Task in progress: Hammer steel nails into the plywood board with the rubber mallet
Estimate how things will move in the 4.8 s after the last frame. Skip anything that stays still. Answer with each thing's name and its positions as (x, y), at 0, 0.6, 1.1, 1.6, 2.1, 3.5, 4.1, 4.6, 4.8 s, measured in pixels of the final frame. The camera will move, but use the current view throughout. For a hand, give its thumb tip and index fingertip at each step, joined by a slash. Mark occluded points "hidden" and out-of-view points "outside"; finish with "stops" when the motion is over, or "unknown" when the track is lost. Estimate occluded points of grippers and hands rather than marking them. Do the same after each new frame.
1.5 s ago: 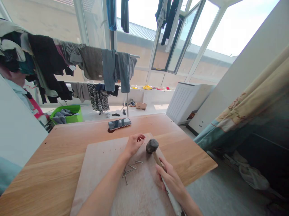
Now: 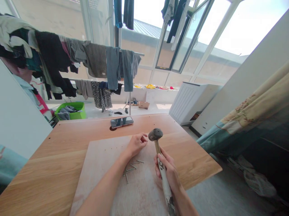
black rubber mallet: (161, 164) (160, 163) (159, 165) (159, 164) (161, 164) (161, 165) (156, 166) (154, 166) (153, 166)
steel nail: (140, 161) (140, 161) (140, 161) (140, 161) (140, 161) (141, 141) stops
left hand: (146, 143)/(149, 139) (146, 143)/(148, 138) (146, 143)/(149, 139) (145, 143)/(149, 138) (145, 144)/(149, 138) (139, 142)/(142, 141) (141, 143)/(143, 138) stops
right hand: (157, 153)/(153, 150) (157, 153)/(153, 150) (156, 154)/(151, 149) (156, 154)/(152, 148) (157, 152)/(154, 150) (156, 152)/(155, 153) (153, 155)/(149, 151) (150, 156)/(146, 151) (150, 157)/(145, 151)

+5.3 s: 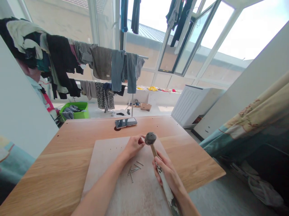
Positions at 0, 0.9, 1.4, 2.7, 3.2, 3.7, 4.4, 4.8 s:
black rubber mallet: (158, 166) (157, 167) (165, 164) (159, 163) (149, 167) (158, 166) (160, 166) (158, 165)
steel nail: (140, 163) (140, 163) (141, 164) (138, 141) (137, 142) hidden hidden (137, 144)
steel nail: (137, 166) (137, 166) (137, 166) (137, 166) (137, 166) (137, 166) (136, 151) (133, 143)
left hand: (144, 144)/(147, 139) (143, 144)/(146, 141) (140, 160)/(143, 158) (138, 145)/(140, 140) (136, 145)/(141, 141) (137, 156)/(140, 153) (133, 157)/(139, 156) (133, 147)/(136, 146)
right hand: (155, 156)/(150, 151) (153, 157)/(149, 150) (161, 152)/(158, 151) (156, 154)/(151, 148) (146, 156)/(141, 152) (155, 158)/(150, 155) (157, 160)/(153, 161) (154, 159)/(149, 157)

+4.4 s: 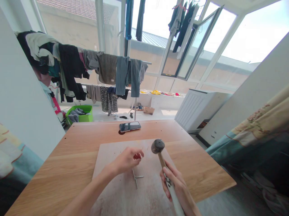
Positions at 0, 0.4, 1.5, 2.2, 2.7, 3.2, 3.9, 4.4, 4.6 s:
black rubber mallet: (166, 173) (163, 172) (149, 171) (149, 171) (167, 181) (166, 182) (167, 181) (147, 172) (146, 172)
steel nail: (141, 156) (137, 147) (137, 147) (136, 147) (136, 149) stops
steel nail: (140, 173) (140, 173) (140, 173) (140, 173) (143, 173) (131, 149) stops
left hand: (138, 162)/(144, 162) (138, 152)/(141, 150) (136, 150)/(139, 145) (136, 150)/(139, 145) (141, 175)/(145, 177) (125, 151)/(130, 155) (130, 151)/(133, 148) stops
right hand: (163, 166)/(158, 168) (160, 165)/(154, 163) (143, 161)/(140, 157) (145, 163)/(141, 158) (163, 179)/(159, 171) (163, 180)/(159, 172) (160, 178)/(159, 171) (140, 162)/(138, 158) (138, 162)/(136, 158)

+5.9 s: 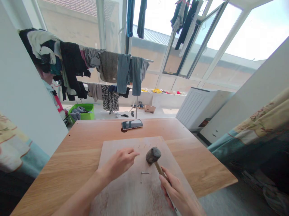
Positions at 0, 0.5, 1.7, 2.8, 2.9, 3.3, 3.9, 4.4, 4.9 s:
black rubber mallet: (163, 178) (164, 179) hidden (166, 180) (166, 180) (166, 180) (166, 180) (144, 169) (138, 170)
steel nail: (136, 156) (129, 146) stops
steel nail: (145, 173) (145, 173) (146, 173) (125, 145) (125, 145) (125, 146) (124, 146) stops
left hand: (133, 157)/(137, 158) (128, 148)/(130, 147) (144, 169)/(147, 166) (116, 150)/(122, 154) (119, 150)/(124, 153) (117, 150)/(124, 153) (124, 148)/(126, 144) (124, 149)/(126, 145) (123, 149)/(124, 149)

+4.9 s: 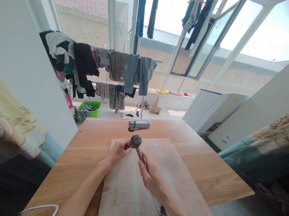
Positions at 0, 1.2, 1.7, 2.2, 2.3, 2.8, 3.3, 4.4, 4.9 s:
black rubber mallet: (146, 170) (168, 183) (168, 182) (148, 171) (144, 170) (141, 171) (143, 171) (167, 181) (167, 181)
plywood board: (149, 178) (149, 178) (149, 178) (149, 178) (149, 178) (149, 178) (149, 178) (150, 181) (205, 177)
steel nail: hidden (148, 175) (126, 147) (126, 146) (126, 147) (124, 147) (125, 147) (129, 149) (129, 149)
left hand: (130, 148)/(131, 148) (145, 172)/(147, 175) (125, 149)/(128, 147) (125, 149)/(127, 145) (124, 149)/(127, 145) (124, 149)/(128, 145) (126, 148)/(129, 143) (114, 205)/(120, 188) (188, 205)/(185, 183)
right hand: (140, 160)/(136, 154) (163, 180)/(160, 172) (163, 180)/(161, 172) (141, 164)/(137, 159) (136, 161)/(133, 156) (133, 162)/(129, 158) (134, 162)/(132, 159) (196, 196)/(191, 181) unknown

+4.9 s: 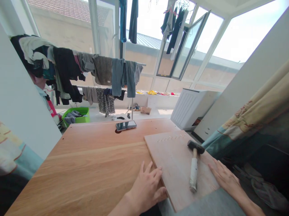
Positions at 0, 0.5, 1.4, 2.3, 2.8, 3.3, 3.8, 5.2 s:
plywood board: (182, 164) (169, 170) (142, 172) (142, 172) (142, 172) (142, 172) (127, 176) (129, 181)
steel nail: (181, 136) (181, 136) (146, 137) hidden hidden hidden hidden hidden
steel nail: (174, 137) (174, 137) (174, 137) (136, 138) hidden hidden hidden hidden
steel nail: (171, 139) (171, 139) (171, 139) (171, 139) (131, 138) hidden hidden hidden
steel nail: (168, 139) (168, 139) (168, 139) (168, 139) (131, 144) hidden hidden hidden
steel nail: (164, 140) (164, 140) (164, 140) (126, 144) hidden hidden hidden hidden
steel nail: (158, 142) (158, 142) (118, 146) hidden hidden hidden hidden hidden
left hand: (167, 191)/(165, 173) (148, 187)/(148, 177) (119, 146)/(119, 146) (128, 144)/(129, 144) (132, 143)/(133, 143) (106, 162)/(108, 155) (83, 194)/(86, 178) (87, 201)/(90, 189)

